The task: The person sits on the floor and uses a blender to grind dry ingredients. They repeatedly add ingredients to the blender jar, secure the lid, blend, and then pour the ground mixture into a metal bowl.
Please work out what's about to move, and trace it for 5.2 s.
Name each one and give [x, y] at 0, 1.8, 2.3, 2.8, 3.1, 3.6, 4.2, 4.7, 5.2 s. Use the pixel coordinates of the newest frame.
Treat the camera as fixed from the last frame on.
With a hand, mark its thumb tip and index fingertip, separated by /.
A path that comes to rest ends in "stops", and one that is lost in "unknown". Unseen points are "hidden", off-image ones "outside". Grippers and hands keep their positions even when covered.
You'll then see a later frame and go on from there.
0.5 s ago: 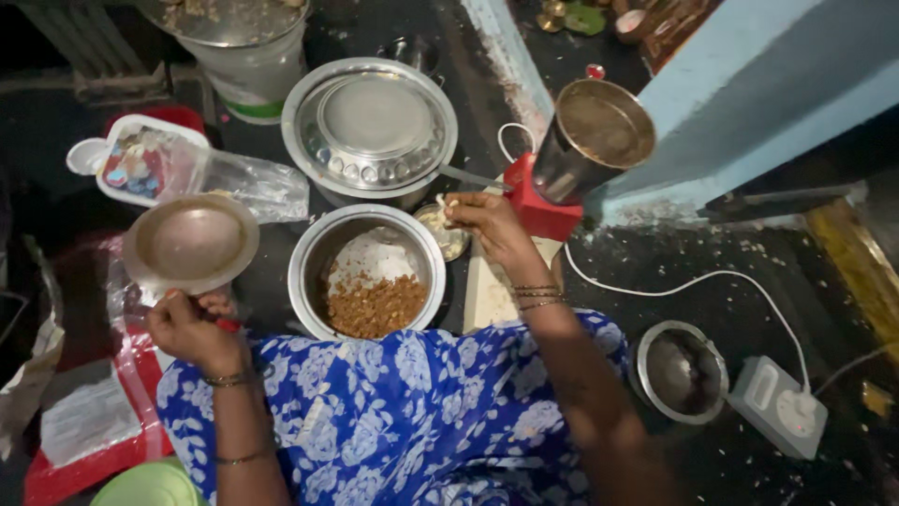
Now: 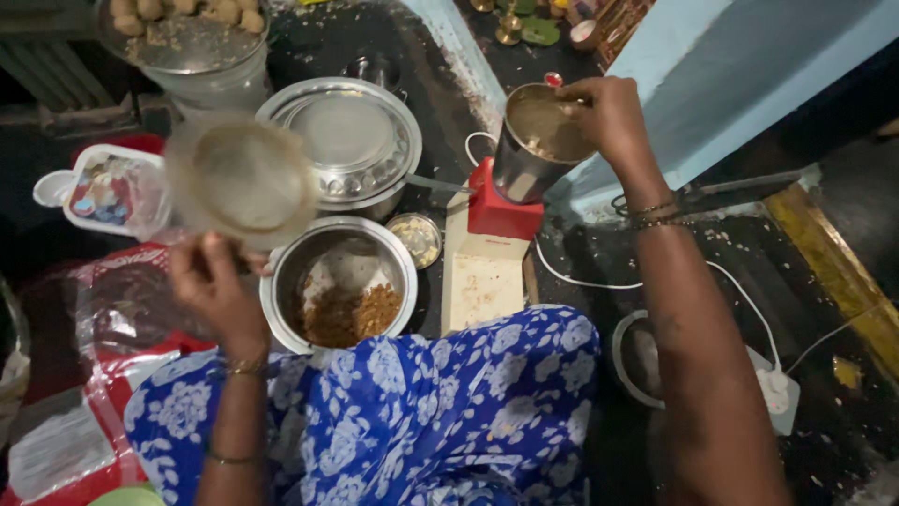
translucent brownish blender lid: [242, 180] [537, 127] [532, 126] [532, 121] [532, 118] [536, 128] [537, 124] [545, 124] [545, 119]
left hand: [213, 237]/[216, 240] [532, 311]/[528, 312] [534, 311]/[532, 311] [479, 335]/[493, 316] [447, 351]/[463, 323] [450, 360]/[464, 332] [451, 358]/[465, 327] [454, 358]/[465, 331] [453, 348]/[466, 331]
right hand: [564, 107]/[559, 86] [559, 79]/[557, 78] [556, 73]/[551, 72] unknown

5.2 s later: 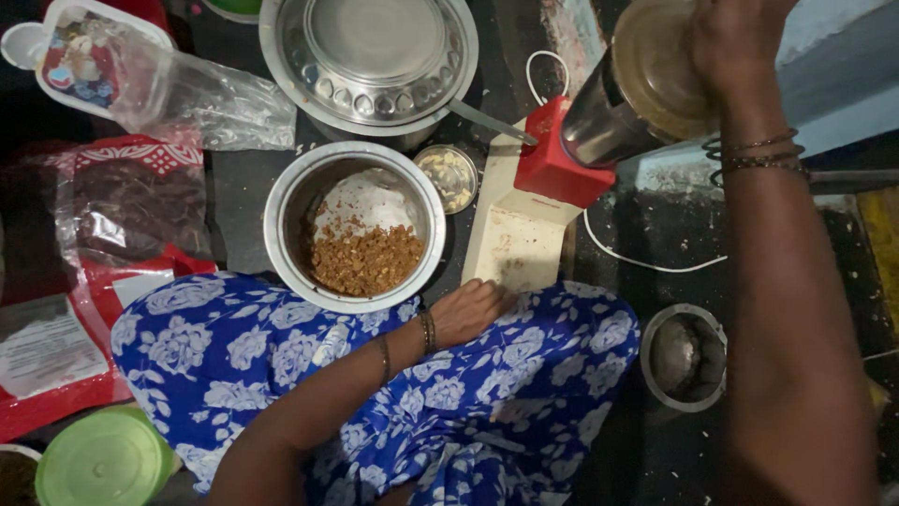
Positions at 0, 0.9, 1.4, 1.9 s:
left hand: [494, 311]/[512, 295] [508, 306]/[528, 292] [568, 278]/[565, 278] [601, 260]/[612, 234]

